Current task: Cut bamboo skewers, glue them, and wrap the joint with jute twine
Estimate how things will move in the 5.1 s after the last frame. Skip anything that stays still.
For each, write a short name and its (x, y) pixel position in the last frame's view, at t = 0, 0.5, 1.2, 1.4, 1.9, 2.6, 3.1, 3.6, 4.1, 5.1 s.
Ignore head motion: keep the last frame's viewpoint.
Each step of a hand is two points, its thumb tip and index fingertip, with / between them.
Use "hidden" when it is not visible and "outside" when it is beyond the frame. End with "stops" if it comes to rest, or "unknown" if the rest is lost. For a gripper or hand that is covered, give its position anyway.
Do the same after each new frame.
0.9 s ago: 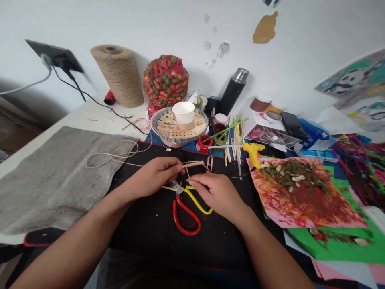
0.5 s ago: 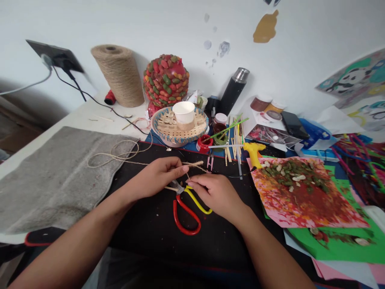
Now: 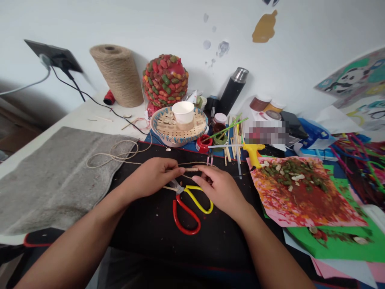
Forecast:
bamboo skewer bundle: (191, 169) (192, 163) (193, 160) (193, 159) (197, 168) (198, 171) (200, 173) (203, 196) (192, 180) (191, 162)
left hand: (187, 170)/(171, 180) (190, 164)/(173, 176) (188, 163)/(181, 172) (188, 163)/(180, 173) (192, 168)/(185, 183) (191, 174)/(188, 189) (190, 184)/(193, 187) (188, 197)/(184, 211) (181, 184)/(183, 194) (185, 166)/(183, 177)
right hand: (195, 177)/(192, 169) (190, 180)/(186, 172) (192, 177)/(187, 180) (191, 177)/(185, 180) (191, 177)/(183, 180) (193, 177)/(185, 181) (195, 177)/(190, 182) (193, 179)/(188, 184) (195, 178)/(190, 181) (192, 182)/(186, 185)

